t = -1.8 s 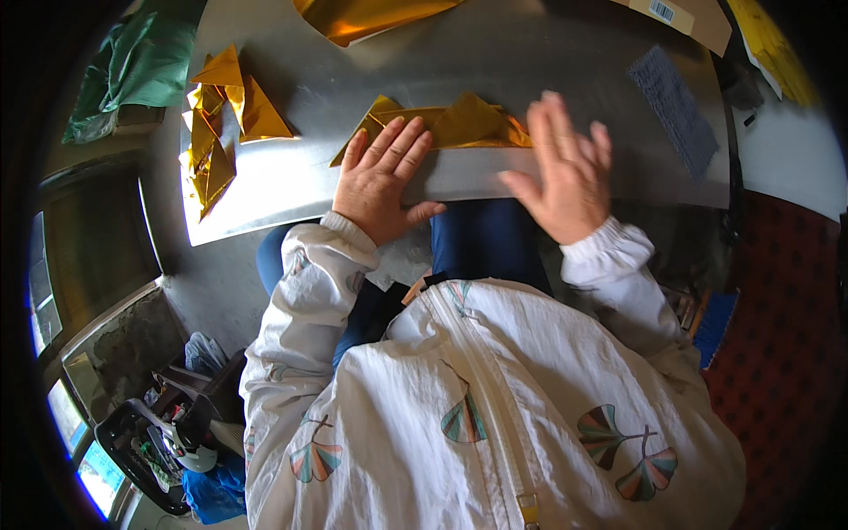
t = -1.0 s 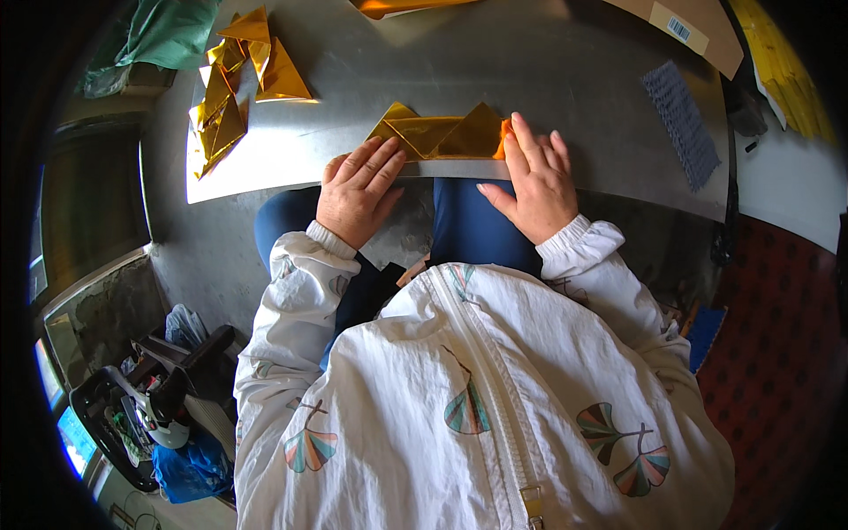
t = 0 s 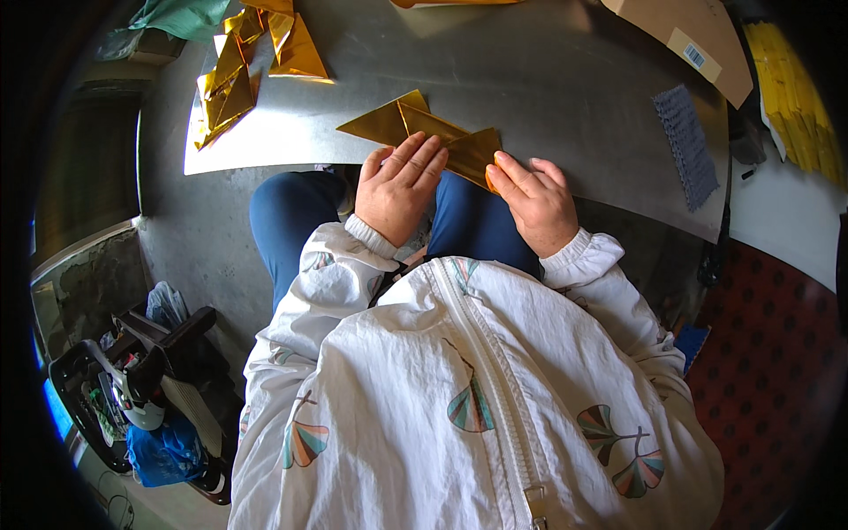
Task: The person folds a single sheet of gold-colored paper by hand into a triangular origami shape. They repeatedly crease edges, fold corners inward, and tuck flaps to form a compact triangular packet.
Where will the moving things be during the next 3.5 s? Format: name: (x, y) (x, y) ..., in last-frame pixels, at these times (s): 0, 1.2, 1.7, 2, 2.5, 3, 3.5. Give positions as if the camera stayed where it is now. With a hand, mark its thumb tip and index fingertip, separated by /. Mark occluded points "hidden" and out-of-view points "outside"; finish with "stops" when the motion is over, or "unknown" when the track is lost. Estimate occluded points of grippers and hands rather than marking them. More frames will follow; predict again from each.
folded gold foil paper: (431, 134) (425, 126) (427, 134) (428, 137) (430, 129) (428, 130) (451, 144)
left hand: (432, 173)/(443, 149) (405, 169)/(388, 102) (425, 170)/(424, 118) (435, 173)/(440, 131) (422, 153)/(426, 128) (426, 174)/(423, 139) (397, 165)/(392, 162)
right hand: (502, 188)/(491, 170) (499, 183)/(488, 164) (500, 183)/(491, 169) (498, 183)/(490, 167) (497, 172)/(487, 156) (492, 193)/(485, 169) (483, 165)/(489, 125)

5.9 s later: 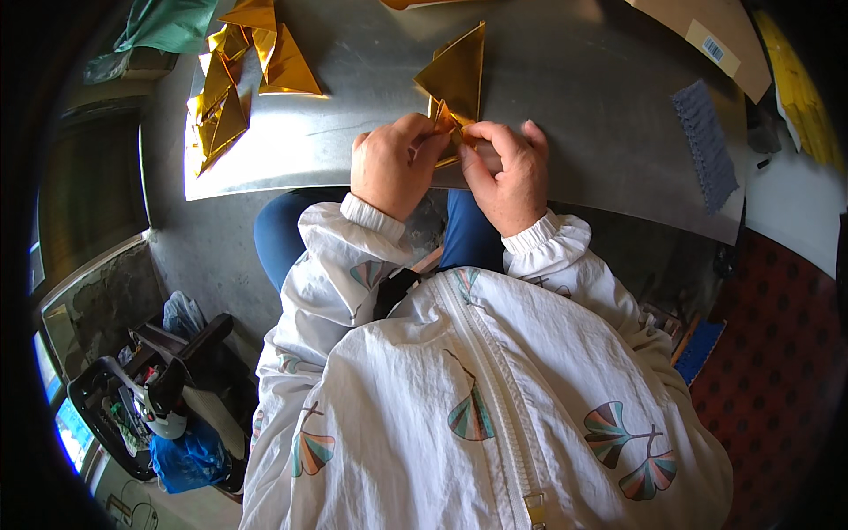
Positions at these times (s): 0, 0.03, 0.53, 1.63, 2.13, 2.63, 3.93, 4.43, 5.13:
folded gold foil paper: (456, 98) (456, 98) (455, 98) (459, 94) (462, 89) (467, 84) (480, 99) (481, 87) (489, 87)
left hand: (441, 137)/(432, 135) (442, 136)/(433, 134) (438, 133)/(431, 135) (441, 117)/(435, 125) (451, 108)/(443, 111) (463, 106)/(458, 105) (428, 157)/(424, 140) (431, 150)/(422, 138) (434, 136)/(429, 133)
right hand: (465, 145)/(469, 128) (465, 145)/(470, 128) (466, 127)/(468, 107) (469, 117)/(480, 98) (475, 130)/(480, 113) (469, 151)/(464, 126) (467, 156)/(455, 133) (466, 156)/(458, 127) (471, 157)/(464, 133)

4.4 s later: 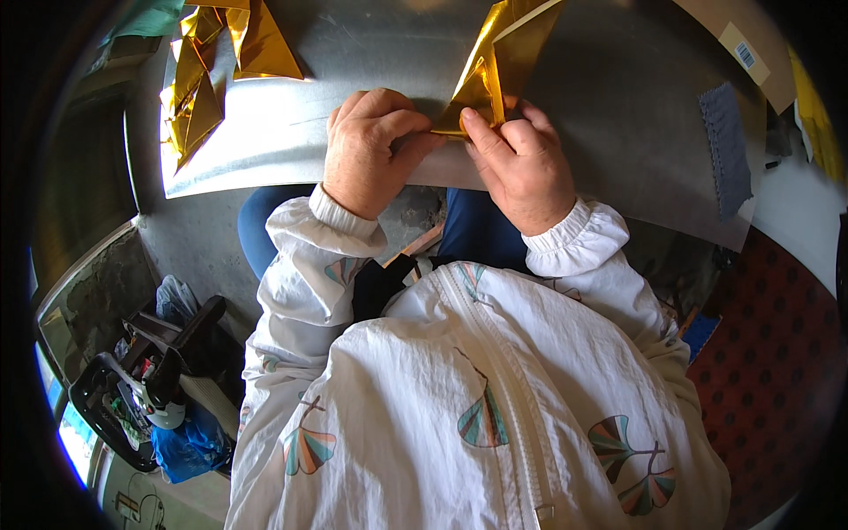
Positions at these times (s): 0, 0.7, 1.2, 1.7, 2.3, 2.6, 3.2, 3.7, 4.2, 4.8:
folded gold foil paper: (492, 69) (501, 69) (506, 67) (511, 70) (450, 59) (442, 51) (447, 72) (449, 71) (445, 72) (441, 67)
left hand: (431, 139)/(421, 125) (434, 123)/(429, 119) (438, 123)/(431, 119) (447, 123)/(440, 122) (437, 138)/(425, 140) (438, 140)/(426, 138) (446, 169)/(440, 83) (439, 160)/(436, 92) (443, 147)/(436, 93) (432, 138)/(433, 97)
right hand: (471, 146)/(463, 115) (476, 148)/(469, 121) (493, 145)/(495, 104) (489, 160)/(485, 121) (472, 132)/(480, 95) (461, 120)/(472, 90) (467, 112)/(478, 97) (470, 110)/(479, 97) (474, 105)/(484, 100) (472, 100)/(480, 104)

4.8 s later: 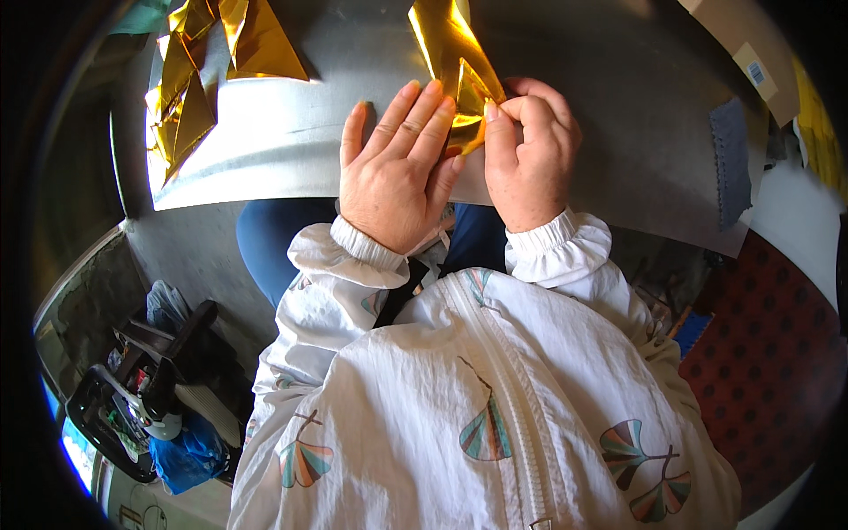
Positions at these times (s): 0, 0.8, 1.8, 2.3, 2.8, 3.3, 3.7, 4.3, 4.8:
folded gold foil paper: (458, 72) (457, 69) (473, 63) (470, 63) (470, 60) (470, 58) (471, 58) (473, 69) (465, 56)
left hand: (447, 147)/(449, 103) (427, 147)/(445, 105) (490, 212)/(475, 109) (491, 207)/(471, 109) (491, 209)/(470, 112) (492, 206)/(471, 110) (497, 209)/(474, 109) (424, 208)/(404, 124) (489, 229)/(473, 148)
right hand: (491, 109)/(499, 113) (487, 106)/(497, 106) (505, 121)/(513, 117) (502, 122)/(516, 121) (505, 122)/(516, 121) (509, 123)/(518, 117) (518, 132)/(523, 100) (493, 152)/(490, 101) (485, 150)/(488, 97)

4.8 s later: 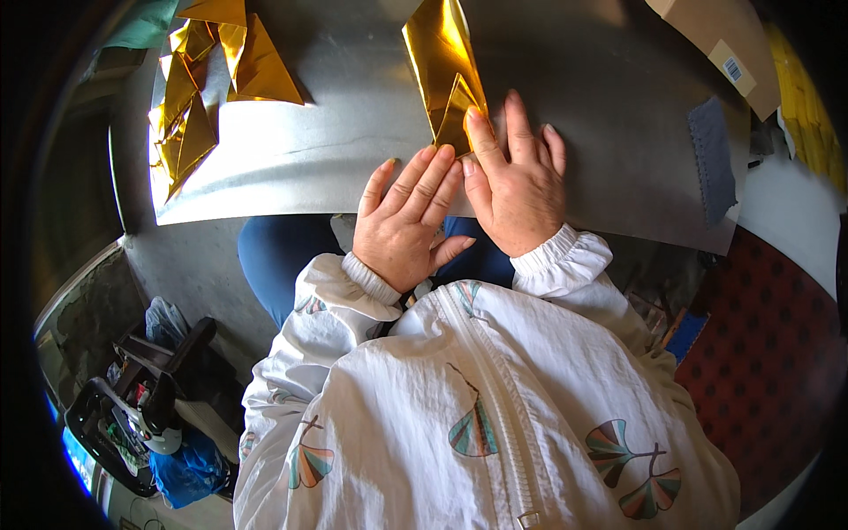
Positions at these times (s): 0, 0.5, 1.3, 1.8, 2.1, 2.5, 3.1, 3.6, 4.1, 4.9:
folded gold foil paper: (448, 77) (428, 69) (433, 86) (435, 124) (431, 151) (462, 98) (465, 138) (463, 141) (457, 133) (459, 125)
left hand: (476, 241)/(458, 163) (469, 236)/(456, 164) (398, 184)/(392, 153) (422, 218)/(417, 156) (391, 221)/(404, 191) (333, 182)/(374, 132) (439, 200)/(472, 158) (459, 199)/(468, 167) (454, 208)/(455, 182) (458, 180)/(453, 169)
right hand: (469, 165)/(470, 114) (455, 125)/(444, 85) (427, 193)/(423, 138) (440, 203)/(430, 132) (435, 207)/(414, 163) (486, 85)/(466, 93) (490, 118)/(488, 95) (513, 200)/(479, 169) (495, 183)/(488, 169) (493, 169)/(489, 155)

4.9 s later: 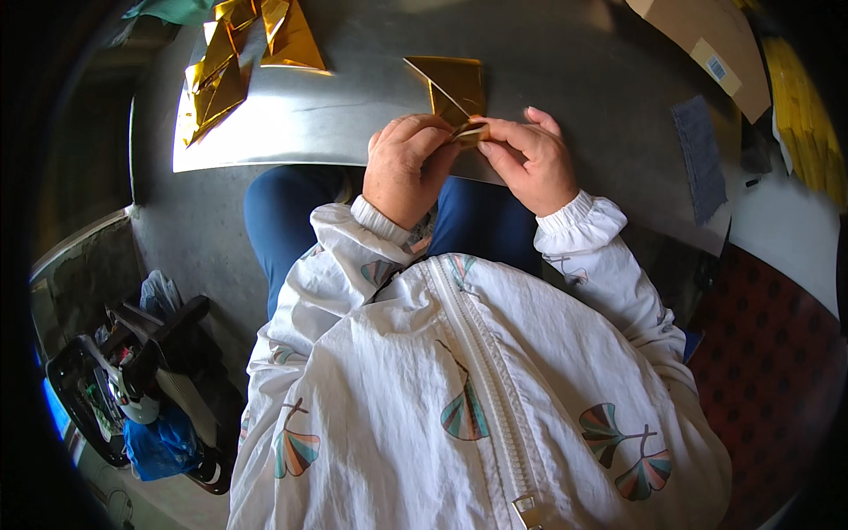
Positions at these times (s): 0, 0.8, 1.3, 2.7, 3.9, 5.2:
folded gold foil paper: (456, 102) (459, 101) (459, 103) (459, 97) (462, 89) (467, 75)
left hand: (452, 151)/(448, 140) (458, 141)/(449, 134) (454, 144)/(447, 137) (451, 141)/(449, 137) (453, 131)/(452, 127) (458, 118)/(456, 116)
right hand: (484, 144)/(482, 131) (477, 139)/(473, 131) (475, 147)/(480, 147) (476, 129)/(487, 107) (475, 121)/(488, 98) (482, 104)/(495, 103)

